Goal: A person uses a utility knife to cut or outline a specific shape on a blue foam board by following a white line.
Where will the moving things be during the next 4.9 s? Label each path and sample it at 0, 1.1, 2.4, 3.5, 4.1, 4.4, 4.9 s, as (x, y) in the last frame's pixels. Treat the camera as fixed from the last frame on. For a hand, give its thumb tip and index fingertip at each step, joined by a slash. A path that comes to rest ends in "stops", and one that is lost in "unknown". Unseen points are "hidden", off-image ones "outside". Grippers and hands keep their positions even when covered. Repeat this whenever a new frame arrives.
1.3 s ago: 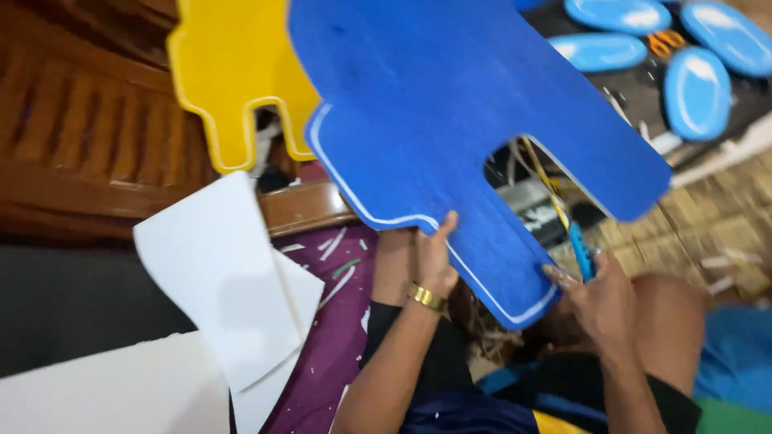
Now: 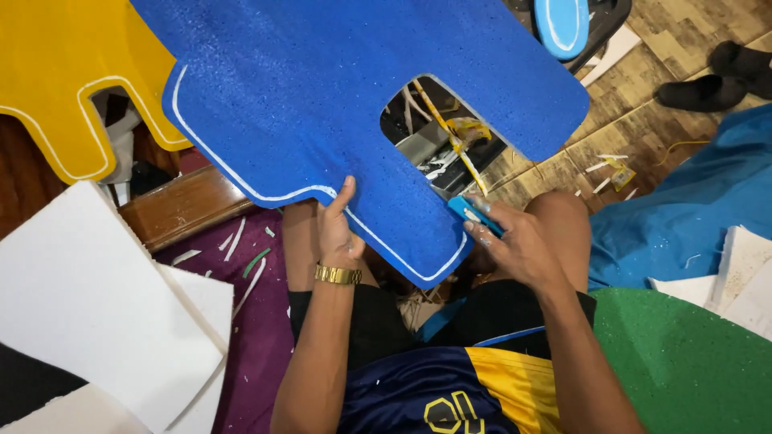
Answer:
blue foam board cutout: (356, 60) (363, 63) (364, 54) (400, 48) (410, 42) (414, 45) (416, 45)
blue utility knife: (473, 216) (477, 229) (446, 147) (466, 124) (510, 115) (459, 132) (459, 102)
left hand: (353, 175)/(339, 168) (357, 177)/(344, 174) (373, 177)/(359, 169) (391, 158)/(375, 144) (400, 148)/(384, 134) (414, 152)/(384, 137) (398, 154)/(384, 140)
right hand: (464, 228)/(466, 209) (476, 243)/(473, 220) (425, 178)/(444, 163) (440, 162)/(461, 139) (507, 152)/(527, 128) (439, 157)/(463, 145) (459, 131)/(467, 106)

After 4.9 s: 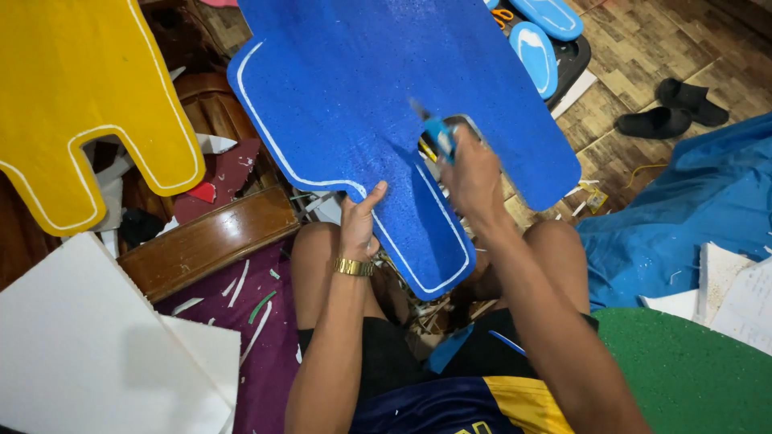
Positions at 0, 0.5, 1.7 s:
blue foam board cutout: (398, 89) (396, 83) (458, 46)
blue utility knife: (439, 136) (454, 140) (619, 132)
left hand: (385, 183)/(369, 171) (386, 177)/(367, 165) (359, 122)/(361, 106)
right hand: (440, 161)/(446, 139) (443, 168)/(461, 149) (609, 119)/(606, 118)

